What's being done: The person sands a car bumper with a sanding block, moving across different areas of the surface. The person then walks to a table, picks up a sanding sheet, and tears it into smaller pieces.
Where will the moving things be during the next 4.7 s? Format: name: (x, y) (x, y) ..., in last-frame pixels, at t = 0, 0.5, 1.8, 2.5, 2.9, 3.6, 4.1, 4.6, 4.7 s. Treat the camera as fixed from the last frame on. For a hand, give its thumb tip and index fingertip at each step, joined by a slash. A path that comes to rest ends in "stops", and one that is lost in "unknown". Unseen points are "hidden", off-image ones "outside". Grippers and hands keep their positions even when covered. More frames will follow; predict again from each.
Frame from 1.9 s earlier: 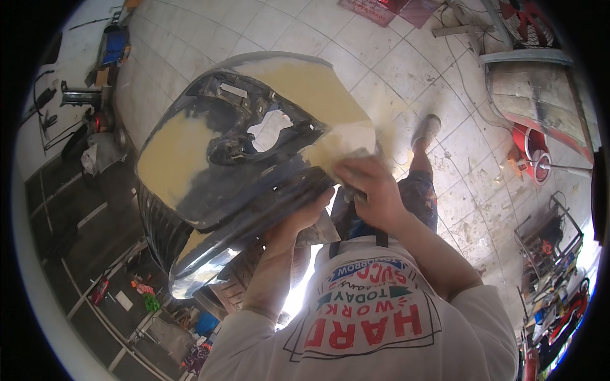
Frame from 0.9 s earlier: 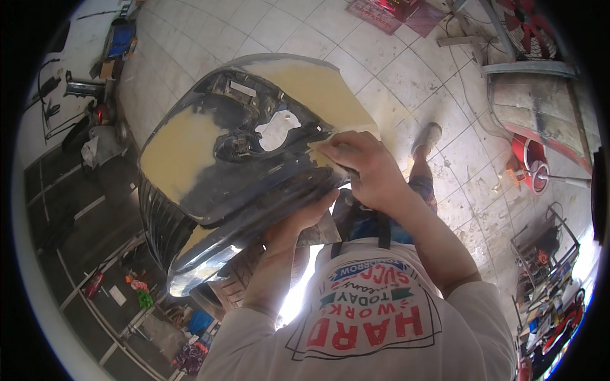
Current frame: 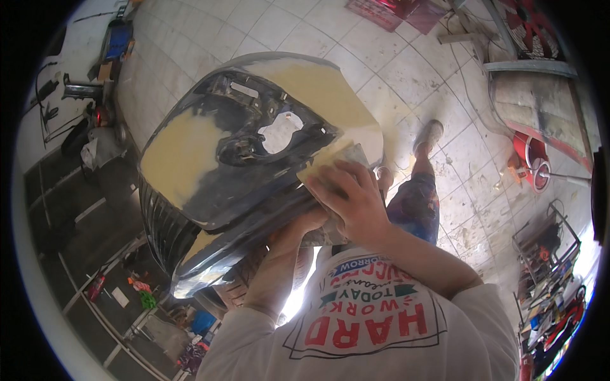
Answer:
large metal putty spreader with dark streaks: (326, 234) (327, 233) (329, 232) (390, 203) (425, 188) (352, 266) (344, 250) (341, 254) (342, 256)
small metal putty spreader with yellow filler: (334, 164) (352, 152) (397, 152) (436, 190) (448, 157) (380, 141) (384, 129) stops
left hand: (324, 194)/(322, 176) (340, 195)/(336, 182) (336, 194)/(329, 181) (367, 186)/(367, 177) (392, 177)/(383, 166) (323, 273)/(322, 259) (329, 259)/(321, 243) (327, 263)/(320, 249) (327, 265)/(320, 251)
right hand: (335, 206)/(311, 179) (373, 170)/(343, 144) (409, 168)/(393, 141) (447, 222)/(448, 203) (454, 184)/(441, 172) (375, 129)/(364, 117) (370, 120)/(363, 107) (365, 123)/(363, 116) (366, 122)/(364, 115)

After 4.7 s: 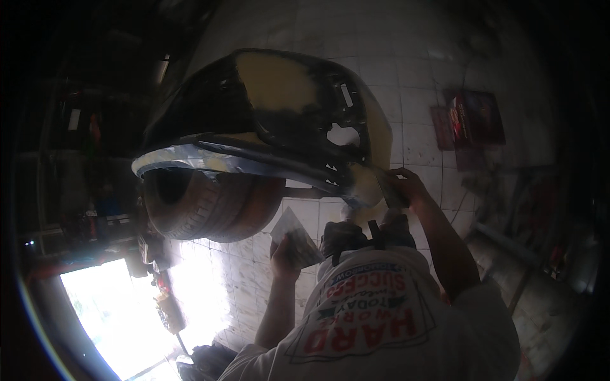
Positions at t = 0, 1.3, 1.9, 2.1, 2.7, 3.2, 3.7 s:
large metal putty spreader with dark streaks: (297, 240) (441, 214) (316, 229) (311, 227) (313, 213) (352, 230) (374, 253)
small metal putty spreader with yellow filler: (389, 189) (448, 232) (400, 219) (378, 202) (380, 232) (360, 249) (382, 268)
left hand: (283, 237)/(285, 225) (440, 209)/(433, 188) (312, 229)/(313, 217) (306, 224)/(301, 206) (307, 209)/(309, 200) (349, 234)/(352, 221) (373, 245)/(373, 232)
right hand: (386, 178)/(386, 174) (442, 257)/(443, 239) (406, 228)/(402, 210) (383, 214)/(379, 195) (384, 239)/(384, 220) (355, 266)/(352, 250) (372, 272)/(383, 257)

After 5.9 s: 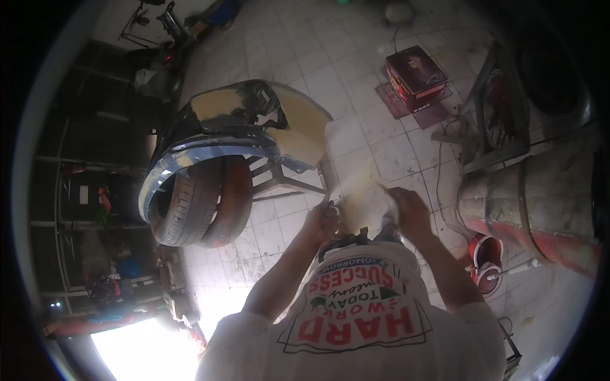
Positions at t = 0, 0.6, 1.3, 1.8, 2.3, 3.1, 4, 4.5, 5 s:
large metal putty spreader with dark streaks: (331, 192) (347, 184) (431, 238) (428, 212) (347, 146) (395, 192) (423, 192) (438, 203) (439, 205)
small metal putty spreader with yellow filler: (387, 197) (408, 204) (427, 179) (417, 185) (445, 202) (416, 195) (416, 180) (435, 192) (436, 194)
left hand: (329, 201)/(338, 199) (345, 189)/(346, 188) (415, 234)/(434, 225) (418, 218)/(430, 199) (356, 153)/(364, 159) (387, 198)/(387, 202) (339, 142)/(345, 145) (306, 111)/(299, 98) (311, 127)/(304, 111)
right hand: (399, 211)/(395, 197) (418, 203)/(429, 186) (427, 173)/(414, 163) (412, 196)/(406, 188) (439, 205)/(449, 190) (414, 202)/(411, 198) (423, 196)/(428, 193) (441, 204)/(445, 205) (443, 207)/(446, 208)

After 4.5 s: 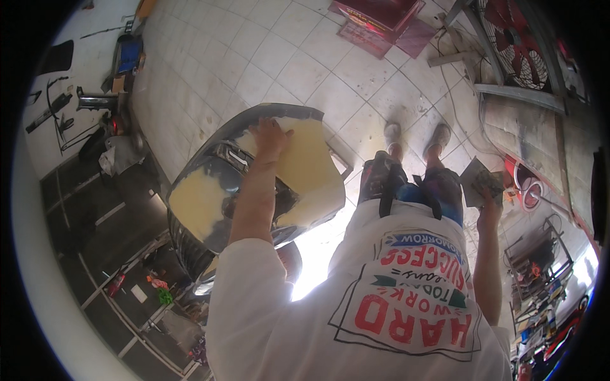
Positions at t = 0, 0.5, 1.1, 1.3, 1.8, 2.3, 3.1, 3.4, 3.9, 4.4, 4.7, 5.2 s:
large metal putty spreader with dark streaks: (481, 184) (481, 181) (491, 166) (490, 183) (493, 273) (448, 352) outside outside outside outside outside outside
small metal putty spreader with yellow filler: (475, 171) (475, 168) (483, 149) (487, 208) (475, 289) (438, 356) outside outside outside outside outside (497, 368)
left hand: (291, 132)/(272, 119) (309, 149)/(288, 132) (442, 165)/(429, 167) (462, 185)/(458, 178) (488, 261)/(495, 254) (445, 352)/(452, 350) (438, 376)/outside outside outside outside outside outside
right hand: (486, 188)/(487, 182) (487, 185)/(488, 179) (498, 178)/(499, 168) (506, 202)/(502, 184) (494, 305)/(494, 280) (434, 360)/(441, 358) outside outside outside outside outside (500, 374)/(507, 368)

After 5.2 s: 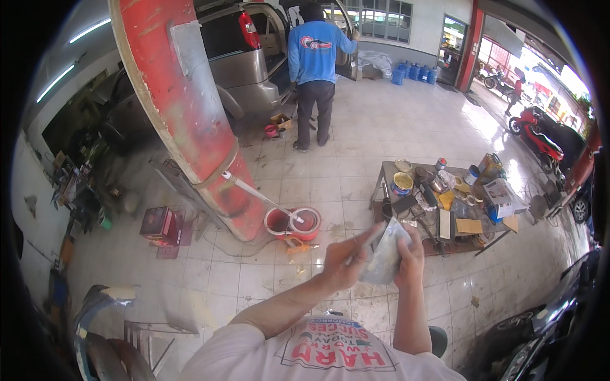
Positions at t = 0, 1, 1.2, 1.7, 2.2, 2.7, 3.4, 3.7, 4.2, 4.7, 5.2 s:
large metal putty spreader with dark streaks: (367, 248) (357, 227) (322, 210) (325, 272) (329, 255) (331, 269) (327, 276) (372, 259) (336, 269) (341, 269) (345, 260)
small metal putty spreader with yellow filler: (386, 253) (364, 270) (387, 262) (371, 272) (340, 286) (348, 291) (341, 295) (374, 283) (346, 291) (345, 290) (351, 282)
left hand: (370, 251)/(374, 226) (358, 224)/(356, 214) (306, 196)/(315, 203) (322, 258)/(328, 267) (309, 244)/(316, 247) (294, 239)/(295, 243) (315, 265)/(314, 266) (281, 261)/(276, 267) (327, 247)/(324, 245) (345, 241)/(343, 239) (329, 248)/(326, 239)
right hand: (403, 238)/(400, 226) (376, 249)/(395, 234) (385, 258)/(391, 248) (370, 270)/(373, 261) (352, 268)/(352, 269) (346, 270)/(350, 272) (347, 266)/(348, 268) (394, 253)/(393, 262) (351, 262)/(353, 264) (356, 259)/(356, 260) (366, 253)/(367, 257)

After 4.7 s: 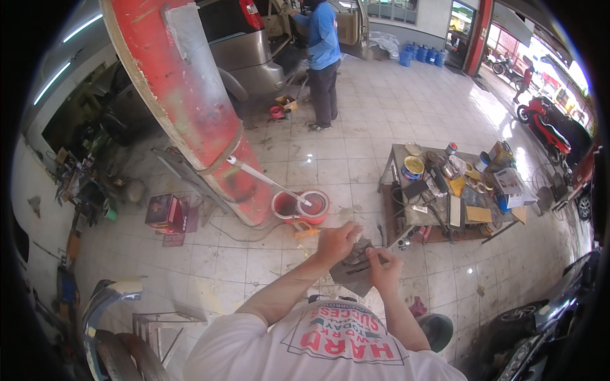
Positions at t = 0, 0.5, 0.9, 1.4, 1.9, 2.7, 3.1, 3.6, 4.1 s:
large metal putty spreader with dark streaks: (354, 260) (358, 251) (354, 262) (354, 264) (349, 272) (368, 246) (361, 245) (356, 243) (329, 232)
small metal putty spreader with yellow filler: (358, 283) (364, 274) (360, 283) (362, 285) (355, 293) (377, 267) (365, 267) (367, 262) (386, 237)
left hand: (359, 230)/(356, 228) (342, 239)/(339, 229) (351, 248)/(342, 247) (349, 241)/(347, 232) (360, 247)/(350, 250) (327, 273)/(322, 270) (356, 281)/(359, 252) (356, 259)/(353, 247) (321, 238)/(321, 223)
right hand: (370, 250)/(370, 251) (380, 244)/(381, 248) (372, 248)/(372, 251) (370, 253)/(372, 256) (365, 252)/(364, 256) (401, 228)/(394, 240) (390, 233)/(383, 240) (383, 241)/(377, 249) (401, 237)/(408, 229)

